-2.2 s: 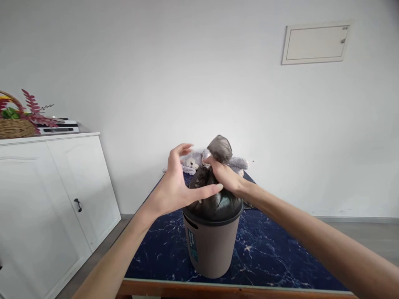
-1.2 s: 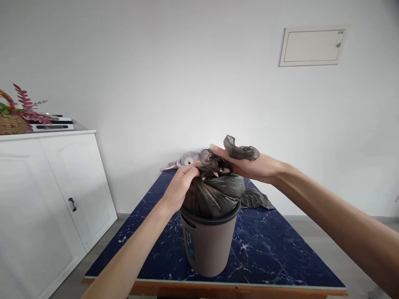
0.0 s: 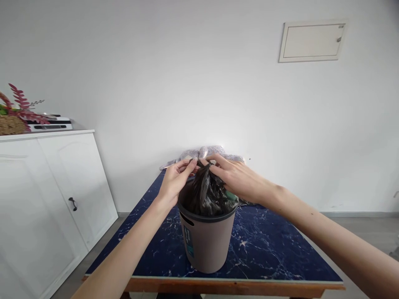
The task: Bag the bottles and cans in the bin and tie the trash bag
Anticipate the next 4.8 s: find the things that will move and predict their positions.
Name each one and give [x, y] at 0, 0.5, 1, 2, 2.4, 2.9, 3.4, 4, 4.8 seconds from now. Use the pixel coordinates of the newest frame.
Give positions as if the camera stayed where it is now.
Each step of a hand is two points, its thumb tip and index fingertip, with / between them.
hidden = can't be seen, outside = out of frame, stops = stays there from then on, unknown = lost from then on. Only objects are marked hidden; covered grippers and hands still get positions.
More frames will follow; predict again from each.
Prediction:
black trash bag filled with bottles and cans: [208, 195] [209, 199] [207, 196] [205, 202] [205, 195] [213, 170] [244, 189] [280, 212] [256, 212]
left hand: [201, 159]/[200, 165] [190, 172]/[186, 180] [197, 161]/[191, 169] [181, 171]/[183, 176] [161, 200]/[166, 207] [168, 226]/[169, 233] [170, 226]/[171, 232] [172, 226]/[172, 231] [200, 218]/[192, 201]
right hand: [227, 173]/[207, 169] [236, 190]/[216, 188] [221, 164]/[215, 179] [203, 198]/[210, 199] [204, 185]/[211, 188] [222, 137]/[222, 146] unknown

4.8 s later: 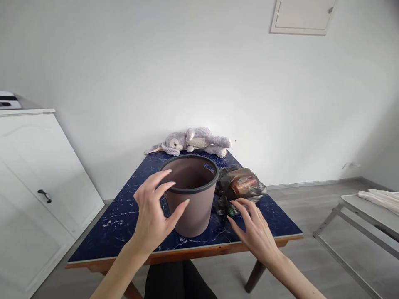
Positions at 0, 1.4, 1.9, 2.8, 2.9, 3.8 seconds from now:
mauve plastic trash bin: [190, 196] [138, 175] [151, 175] [182, 176] [183, 176] [186, 170]
empty black trash bag: hidden hidden hidden [220, 173] [220, 173] [232, 199]
left hand: [184, 200]/[174, 184] [138, 164]/[135, 164] [152, 165]/[149, 166] [185, 174]/[184, 172] [185, 174]/[185, 171] [209, 197]/[206, 200]
right hand: [233, 217]/[231, 202] [216, 227]/[214, 230] [208, 197]/[211, 211] [211, 161]/[214, 158] unknown

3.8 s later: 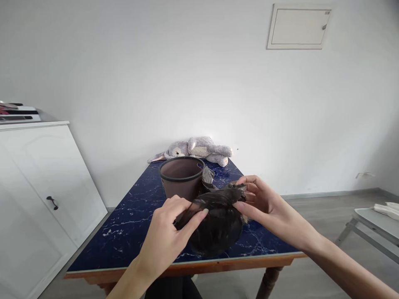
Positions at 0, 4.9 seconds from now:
empty black trash bag: [215, 216] [234, 218]
left hand: [203, 210]/[200, 213] [178, 196]/[178, 170]

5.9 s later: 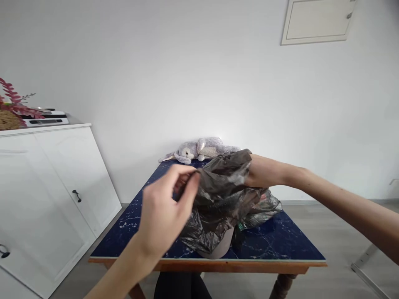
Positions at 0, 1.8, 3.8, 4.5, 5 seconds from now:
mauve plastic trash bin: [215, 233] [215, 233] [202, 222] [207, 177] [236, 171]
empty black trash bag: [219, 199] [211, 192] [201, 207] [206, 164] [235, 160]
right hand: [227, 181]/[232, 180] [238, 180]/[240, 179] [208, 223]/[213, 213] [214, 168]/[215, 161] [242, 163]/[242, 156]

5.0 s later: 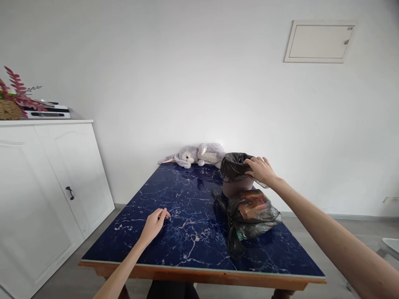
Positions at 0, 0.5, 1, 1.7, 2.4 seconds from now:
empty black trash bag: [237, 167] [245, 171] stops
left hand: [168, 209]/[170, 218] [170, 211]/[171, 221] [172, 214]/[172, 224] [172, 215]/[172, 225] [175, 229]/[178, 234]
right hand: [244, 171]/[244, 164] [251, 184]/[266, 168] [247, 240]/[252, 253] [252, 233]/[259, 252] [252, 233]/[263, 253]

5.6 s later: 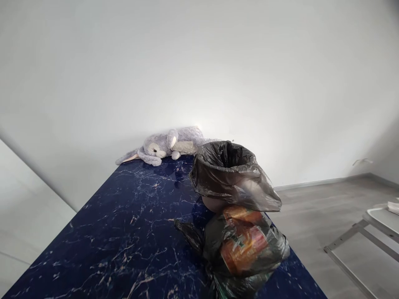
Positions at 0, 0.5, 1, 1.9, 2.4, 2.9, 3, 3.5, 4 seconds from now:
black trash bag filled with bottles and cans: [244, 246] [244, 246] [244, 243] [170, 260] [186, 258] [194, 254] [193, 255] [196, 257] [195, 254]

